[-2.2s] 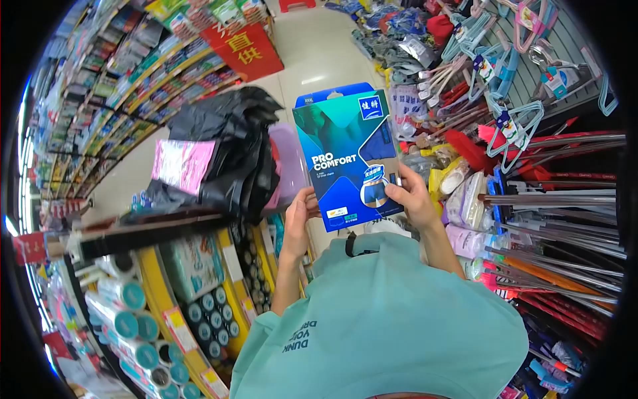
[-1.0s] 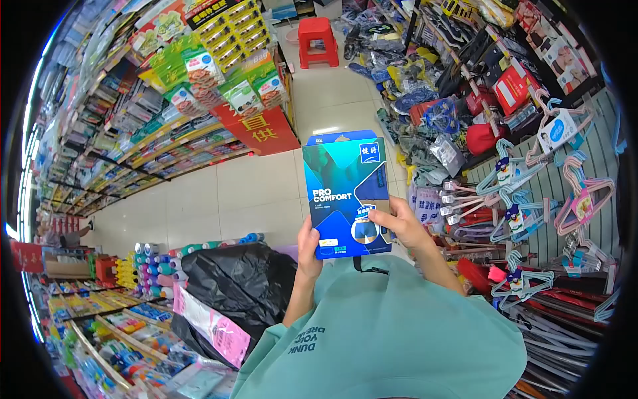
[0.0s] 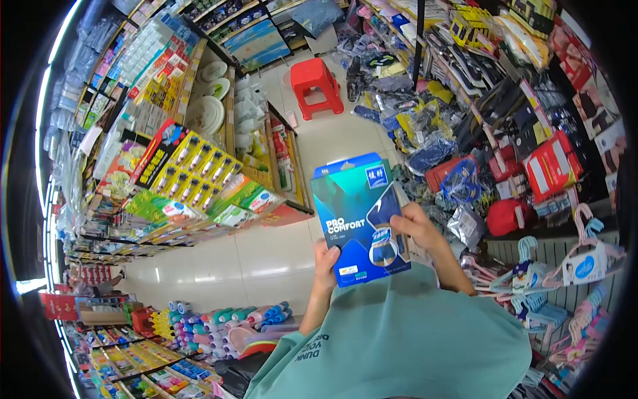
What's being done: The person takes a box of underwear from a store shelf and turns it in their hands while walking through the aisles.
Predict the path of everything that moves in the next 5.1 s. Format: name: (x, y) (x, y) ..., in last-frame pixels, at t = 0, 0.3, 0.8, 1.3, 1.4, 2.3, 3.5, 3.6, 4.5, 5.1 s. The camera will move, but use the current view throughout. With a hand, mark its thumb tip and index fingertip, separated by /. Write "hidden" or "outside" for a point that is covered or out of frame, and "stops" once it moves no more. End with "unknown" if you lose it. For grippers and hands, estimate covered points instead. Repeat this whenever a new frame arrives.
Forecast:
blue and teal underwear box: (360, 223) (346, 164) (296, 79) (277, 56) (277, 52) (289, 20) (232, 34) (229, 31) (240, 43) (267, 51)
left hand: (333, 248)/(351, 245) (323, 181)/(333, 194) (275, 89)/(285, 99) (261, 63)/(272, 71) (261, 58)/(272, 65) (278, 24)/(284, 29) (229, 39)/(233, 41) (228, 37)/(228, 41) (246, 44)/(250, 46) (284, 44)/(282, 49)
right hand: (391, 220)/(394, 237) (371, 161)/(374, 176) (311, 75)/(326, 87) (289, 48)/(301, 61) (290, 44)/(302, 57) (299, 13)/(303, 21) (235, 26)/(242, 28) (230, 22)/(237, 25) (235, 36)/(246, 34) (255, 46)/(261, 47)

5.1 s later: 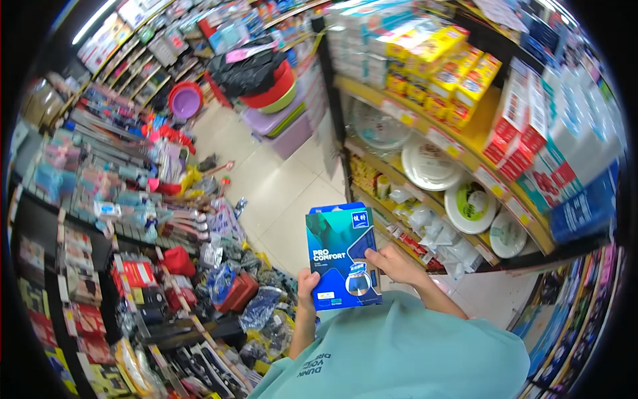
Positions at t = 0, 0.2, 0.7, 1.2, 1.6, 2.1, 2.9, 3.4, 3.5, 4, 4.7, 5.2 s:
blue and teal underwear box: (342, 256) (287, 263) (242, 208) (232, 147) (203, 125) (184, 117) (173, 104) (164, 92) (162, 92) (160, 92) (170, 74) (172, 73)
left hand: (315, 274)/(329, 276) (265, 285)/(281, 283) (226, 228)/(241, 219) (216, 162)/(228, 158) (189, 136)/(195, 138) (172, 128)/(179, 126) (166, 108)/(172, 108) (156, 98)/(162, 97) (154, 97)/(160, 97) (153, 95)/(158, 96) (166, 77)/(169, 78) (168, 76)/(170, 78)
right hand: (366, 253)/(381, 272) (302, 255)/(323, 269) (254, 193)/(272, 205) (242, 131)/(246, 148) (212, 113)/(213, 129) (190, 105)/(190, 118) (178, 96)/(178, 103) (168, 85)/(168, 90) (168, 85)/(168, 90) (164, 86)/(165, 90) (174, 68)/(174, 72) (175, 67)/(175, 71)

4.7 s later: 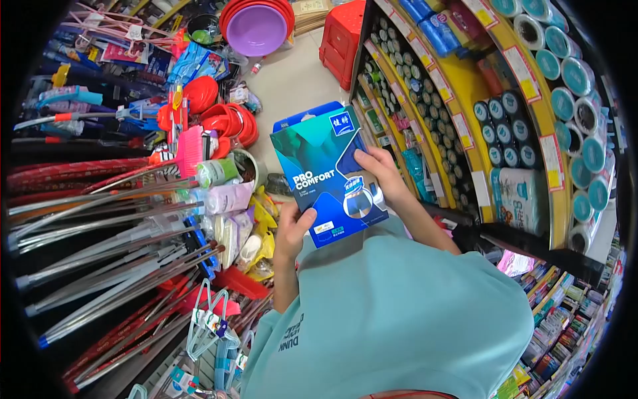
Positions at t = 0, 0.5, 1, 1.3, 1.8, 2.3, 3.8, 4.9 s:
blue and teal underwear box: (329, 177) (308, 96) (252, 61) (250, 73) (285, 77) (296, 89) (296, 94) (297, 97)
left hand: (312, 210)/(321, 206) (288, 116)/(296, 130) (243, 81)/(257, 88) (255, 87)/(270, 92) (303, 88)/(315, 88) (314, 96)/(329, 100) (320, 104)/(324, 100) (318, 110)/(326, 107)
right hand: (357, 153)/(343, 155) (329, 73)/(319, 83) (260, 36)/(257, 51) (245, 53)/(248, 68) (268, 59)/(275, 74) (274, 75)/(284, 86) (275, 78)/(284, 90) (276, 80)/(285, 93)

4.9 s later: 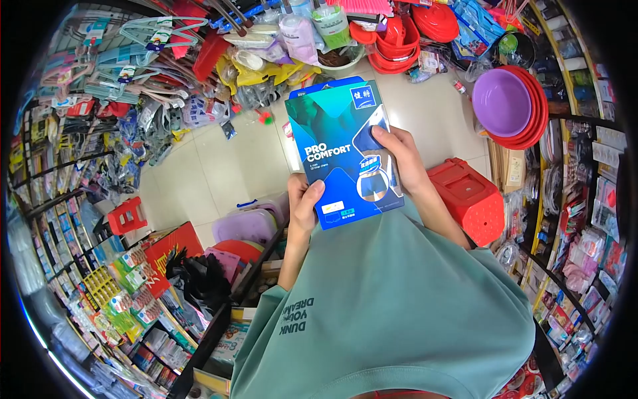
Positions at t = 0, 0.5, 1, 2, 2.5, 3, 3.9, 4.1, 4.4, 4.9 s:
blue and teal underwear box: (346, 154) (347, 153) (346, 150) (351, 151) (349, 149) (336, 147) (331, 148) (329, 147) (326, 148) (323, 149)
left hand: (318, 182)/(327, 190) (318, 181)/(323, 193) (317, 179)/(323, 192) (319, 179)/(321, 186) (315, 177)/(327, 179) (298, 179)/(308, 169) (298, 180)/(311, 172) (299, 181)/(304, 174) (293, 182)/(307, 168) (294, 181)/(304, 189)
right hand: (377, 129)/(360, 135) (378, 128)/(362, 134) (377, 125)/(361, 131) (384, 129)/(366, 136) (395, 128)/(370, 133) (379, 196)/(401, 201) (375, 183)/(408, 189) (373, 185)/(402, 192) (371, 176)/(393, 193) (367, 171)/(385, 193)

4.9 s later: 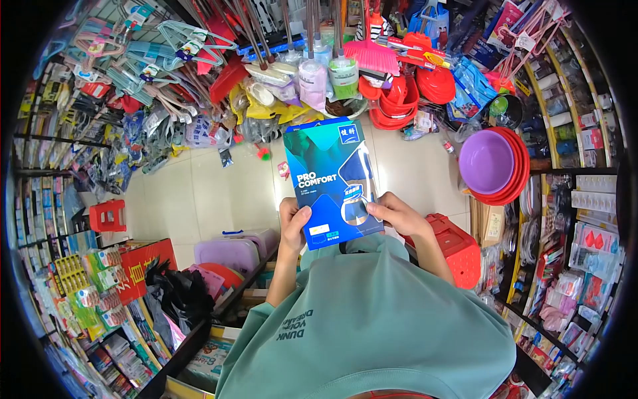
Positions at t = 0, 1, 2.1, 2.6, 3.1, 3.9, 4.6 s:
left hand: (306, 207)/(311, 216) (316, 214)/(314, 221) (318, 214)/(317, 222) (320, 211)/(322, 217) (318, 206)/(319, 216) (314, 205)/(318, 214) (313, 205)/(316, 214)
right hand: (368, 206)/(378, 227) (373, 180)/(362, 193) (372, 181)/(364, 196) (372, 181)/(366, 196) (372, 181)/(368, 196) (370, 179)/(366, 195) (368, 181)/(360, 192)

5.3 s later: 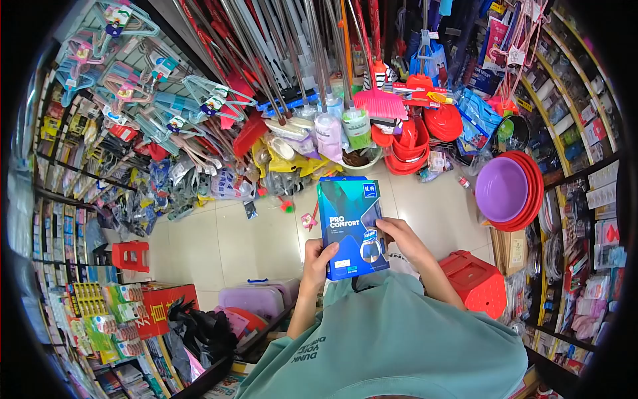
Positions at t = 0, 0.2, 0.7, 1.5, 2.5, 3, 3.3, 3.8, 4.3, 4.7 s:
blue and teal underwear box: (354, 227) (353, 228) (352, 228) (349, 227) (343, 219) (331, 221) (339, 215) (351, 193) (354, 191) (349, 210)
left hand: (335, 245)/(339, 254) (336, 244)/(339, 254) (333, 243)/(338, 251) (330, 243)/(336, 249) (324, 233)/(331, 242) (313, 235)/(323, 242) (320, 229)/(330, 237) (332, 205)/(337, 221) (338, 201)/(343, 216) (330, 225)/(334, 236)
right hand: (379, 221)/(373, 231) (379, 221)/(373, 231) (378, 221)/(373, 232) (376, 221)/(370, 232) (365, 211)/(363, 224) (354, 213)/(354, 227) (360, 203)/(359, 218) (372, 180)/(370, 194) (377, 180)/(375, 194) (371, 196)/(368, 210)

